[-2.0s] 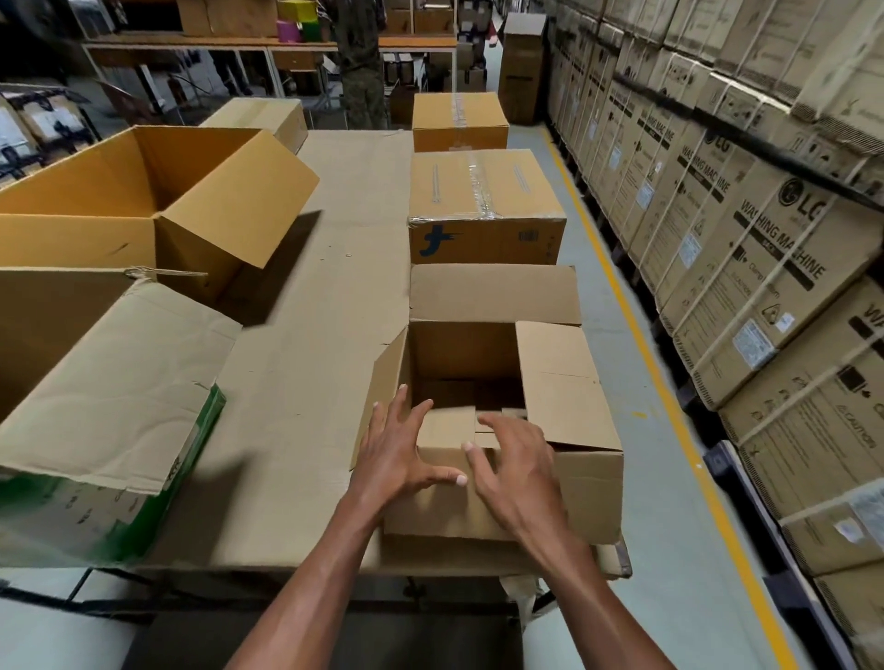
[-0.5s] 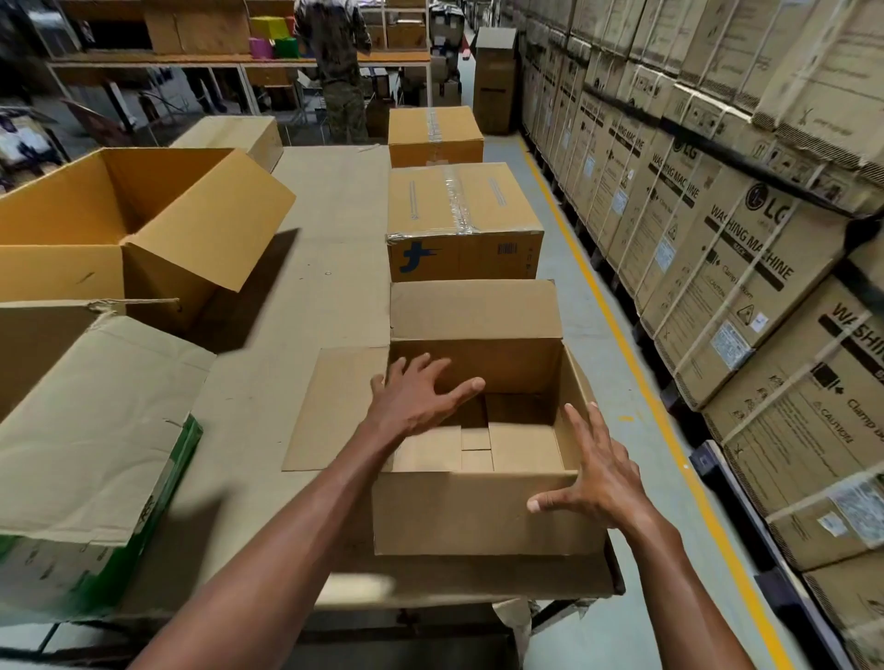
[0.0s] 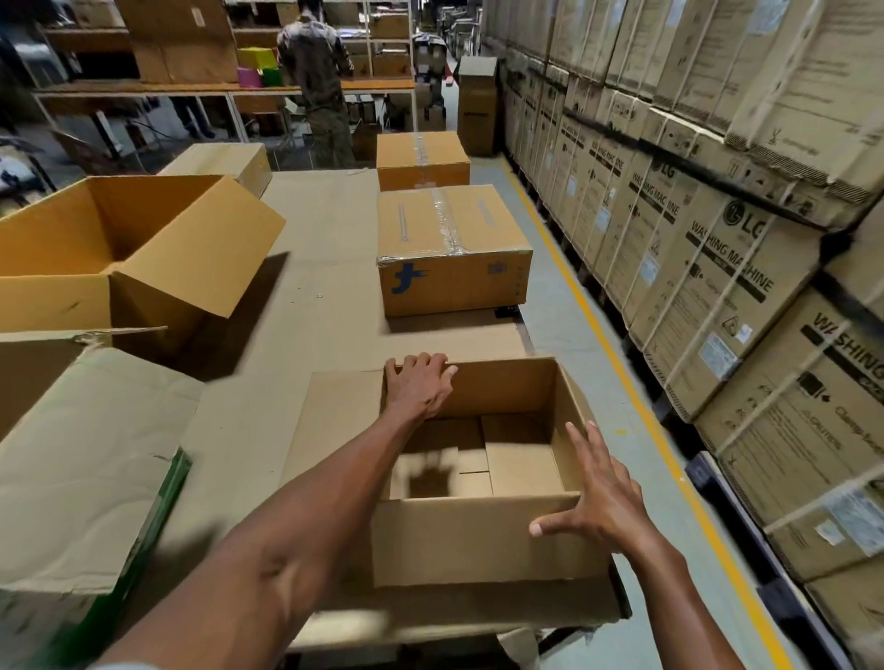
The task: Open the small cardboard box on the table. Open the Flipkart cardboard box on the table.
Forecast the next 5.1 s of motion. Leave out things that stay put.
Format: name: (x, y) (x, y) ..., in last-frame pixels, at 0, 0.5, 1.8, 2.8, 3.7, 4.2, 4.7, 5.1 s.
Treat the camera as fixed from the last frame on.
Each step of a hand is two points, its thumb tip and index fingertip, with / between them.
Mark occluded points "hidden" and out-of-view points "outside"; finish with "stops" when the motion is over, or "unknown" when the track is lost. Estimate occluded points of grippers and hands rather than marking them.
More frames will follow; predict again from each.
small plain brown cardboard box: (481, 463) (483, 469) (533, 298) stops
Flipkart cardboard box: (450, 246) (450, 246) (450, 246) (450, 246) (450, 246) (451, 241) (449, 243) (436, 209)
left hand: (449, 367)/(441, 363) (453, 382)/(446, 350) (818, 452)/(810, 429) (633, 230)/(619, 228) (514, 197)/(506, 197) (473, 225)/(457, 235) (466, 229)/(451, 246) (472, 212)/(455, 214)
right hand: (527, 526)/(573, 419) (536, 536)/(569, 434) outside/(876, 447) (662, 230)/(654, 227) (513, 177)/(506, 176) (447, 184)/(435, 187) (450, 183)/(442, 188) (456, 163)/(439, 155)

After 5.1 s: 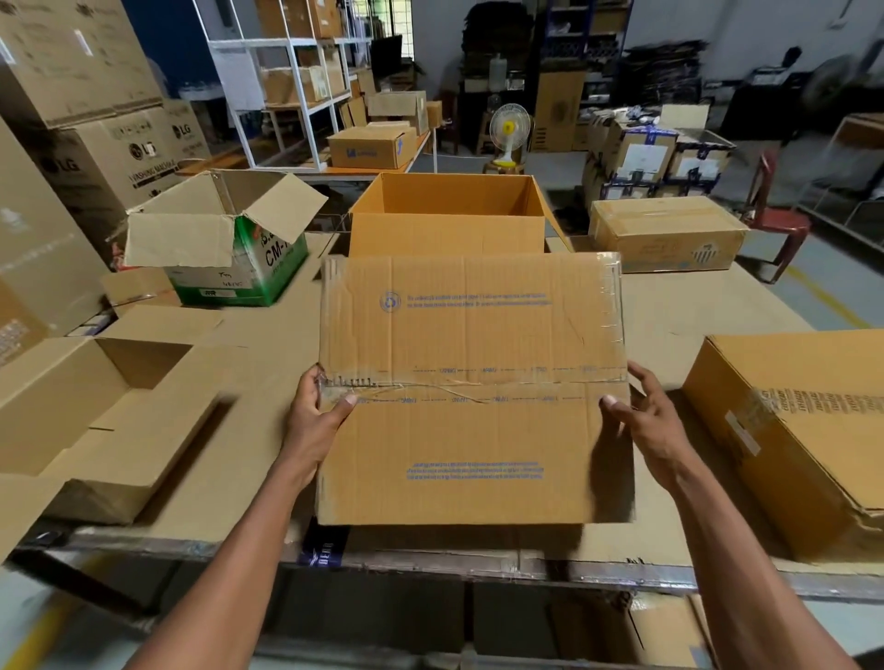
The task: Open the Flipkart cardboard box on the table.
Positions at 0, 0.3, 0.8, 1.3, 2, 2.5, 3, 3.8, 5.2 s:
Flipkart cardboard box: (474, 390) (480, 379) (480, 382) (482, 383) (482, 416) (475, 430) (478, 428) (477, 459) (476, 441)
left hand: (357, 397)/(330, 364) (362, 432)/(330, 397) (305, 353)/(337, 359) (332, 309)/(340, 318) (349, 484)/(325, 442) (352, 516)/(341, 487) (359, 455)/(345, 423) (338, 499)/(353, 512) (396, 392)/(356, 346)
right hand: (605, 401)/(619, 365) (611, 434)/(629, 397) (678, 358)/(652, 365) (654, 302)/(636, 319) (623, 490)/(639, 463) (624, 526)/(626, 498) (601, 452)/(620, 429) (606, 522)/(592, 507) (525, 564)/(529, 499)

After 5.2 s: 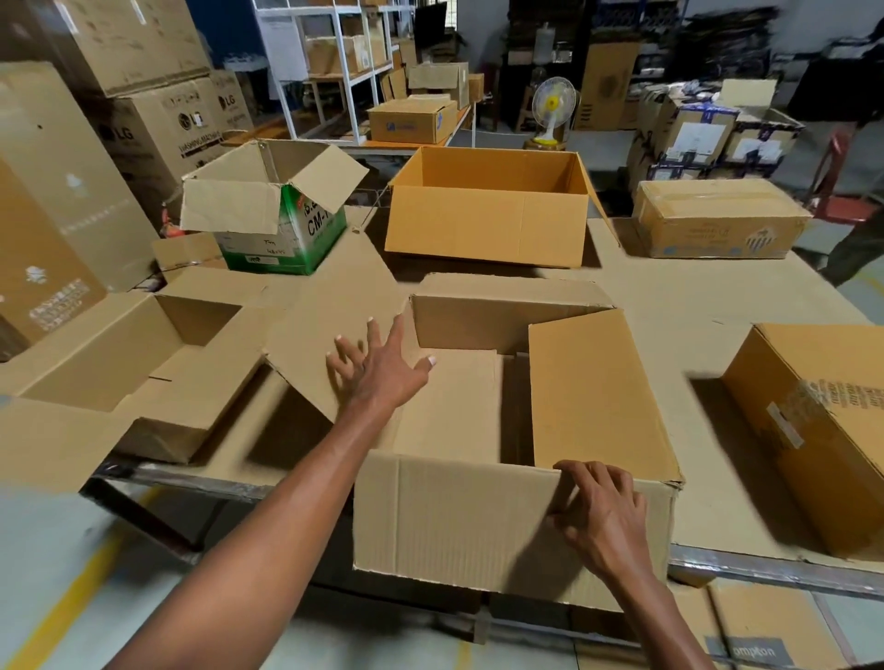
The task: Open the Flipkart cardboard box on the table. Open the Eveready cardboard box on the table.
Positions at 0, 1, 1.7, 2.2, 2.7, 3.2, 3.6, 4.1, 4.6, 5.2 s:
Flipkart cardboard box: (504, 414) (499, 426) (505, 424) (501, 428) (498, 428) (801, 409) stops
orange Eveready cardboard box: (818, 421) (818, 421) (818, 421) (818, 421) (818, 421) (818, 421) (818, 421) (818, 421) outside outside
left hand: (433, 357)/(397, 311) (411, 429)/(384, 396) (411, 423)/(383, 396) (410, 422)/(381, 396) (406, 420)/(381, 394) (621, 491)/(627, 464) outside outside outside/(877, 381) outside/(824, 368)
right hand: (550, 527)/(558, 467) (465, 424)/(490, 434) (591, 367)/(628, 335) (613, 409)/(650, 394) (619, 431)/(661, 405) (754, 518)/(767, 501) outside outside outside outside

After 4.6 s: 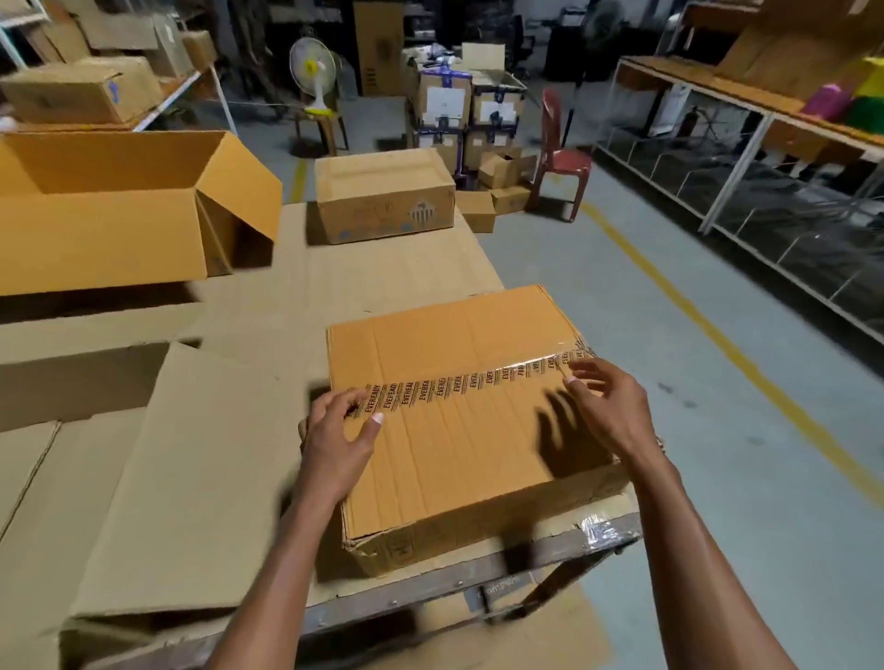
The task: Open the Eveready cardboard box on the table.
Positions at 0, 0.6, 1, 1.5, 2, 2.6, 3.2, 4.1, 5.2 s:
orange Eveready cardboard box: (470, 414) (464, 409) (462, 409) (459, 348) (464, 339) (471, 339) (472, 342) (473, 377) (478, 394)
left hand: (376, 414)/(366, 391) (394, 414)/(335, 384) (386, 415)/(356, 405) (382, 393)/(328, 359) (406, 400)/(328, 382) (355, 272)/(352, 299) (398, 432)/(365, 405) (379, 412)/(363, 401) (554, 484)/(541, 459)
right hand: (568, 377)/(567, 367) (572, 375)/(568, 363) (586, 365)/(578, 363) (600, 351)/(610, 306) (606, 335)/(613, 304) (615, 231)/(610, 256) (630, 369)/(634, 328) (613, 337)/(607, 325) (584, 501)/(550, 438)

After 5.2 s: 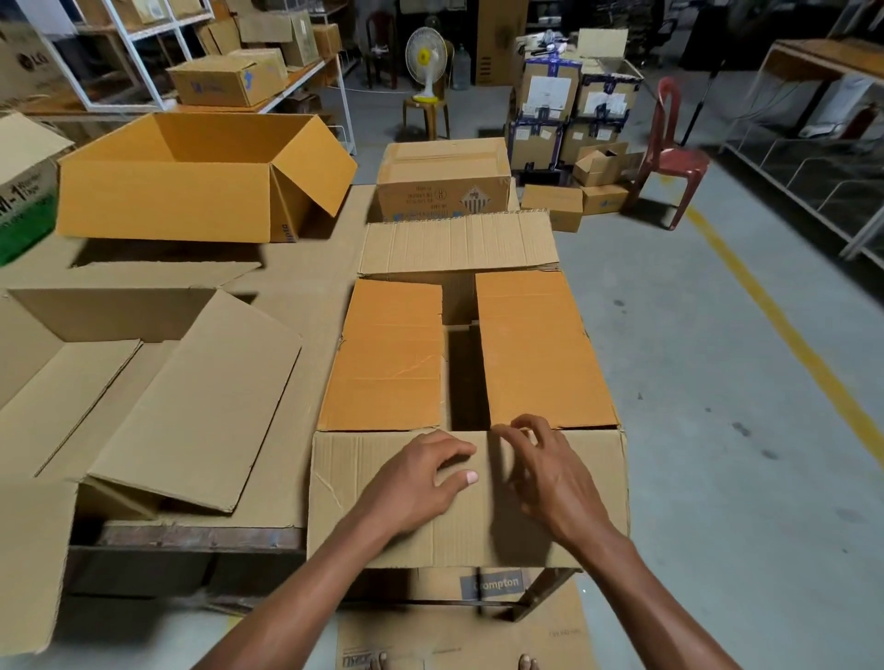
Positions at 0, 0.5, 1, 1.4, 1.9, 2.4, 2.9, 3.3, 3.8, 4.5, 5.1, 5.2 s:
orange Eveready cardboard box: (467, 380) (466, 375) (467, 373) (465, 380) (463, 378) (461, 378) (470, 389) (467, 391) (464, 391) (471, 398) stops
left hand: (474, 469)/(476, 445) (483, 380)/(495, 387) (494, 341)/(441, 297) (384, 367)/(354, 329) (391, 406)/(359, 367) (389, 405)/(358, 361) (377, 388)/(338, 353) (380, 388)/(347, 362) (377, 391)/(347, 365) (420, 300)/(406, 261) (422, 301)/(405, 264) (426, 300)/(409, 270)
right hand: (519, 498)/(495, 428) (514, 503)/(494, 429) (504, 490)/(494, 426) (490, 477)/(495, 426) (410, 407)/(432, 368) (422, 348)/(467, 305) (552, 362)/(601, 331) (554, 378)/(603, 347) (557, 387)/(601, 356) (572, 390)/(599, 360) stops

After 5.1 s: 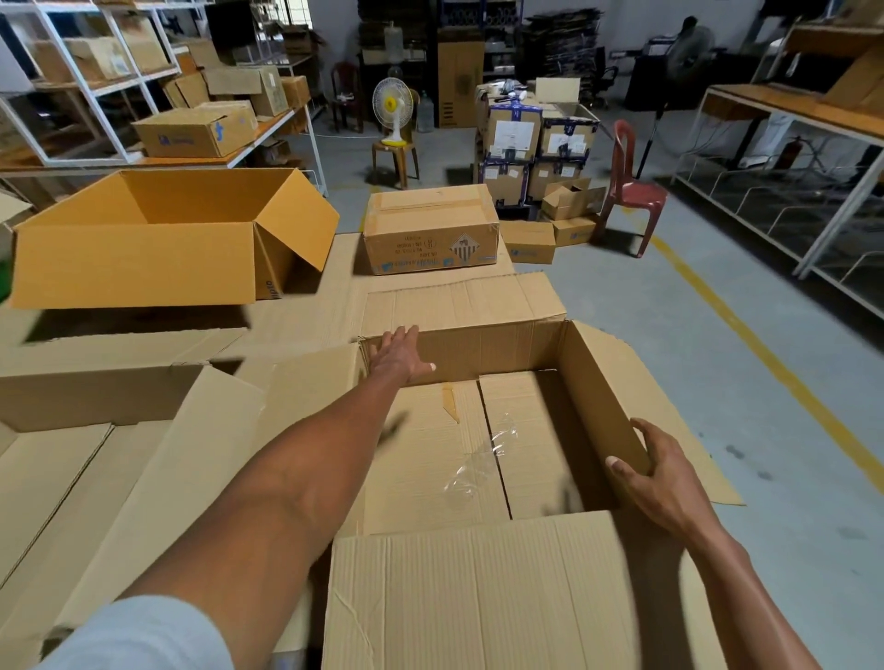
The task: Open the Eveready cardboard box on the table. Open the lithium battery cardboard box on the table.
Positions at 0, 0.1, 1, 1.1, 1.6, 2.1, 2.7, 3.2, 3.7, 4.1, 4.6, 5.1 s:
orange Eveready cardboard box: (483, 456) (485, 454) (421, 444) stops
left hand: (434, 365)/(412, 326) (440, 365)/(418, 333) (731, 539)/(726, 508) (782, 533)/(778, 503) (848, 411)/(826, 382) (728, 283)/(704, 273) (654, 197)/(637, 193) (566, 159)/(552, 159) (502, 135)/(488, 139) (466, 144)/(458, 143) (451, 156)/(446, 156) (469, 188)/(472, 194)
right hand: (610, 461)/(633, 422) (613, 460)/(635, 422) (826, 556)/(828, 528) (859, 558)/(860, 527) (878, 417)/(870, 397) (732, 296)/(727, 286) (657, 201)/(651, 197) (573, 163)/(568, 160) (498, 145)/(493, 143) (449, 151)/(445, 149) (420, 167)/(416, 168) (392, 189)/(385, 195)

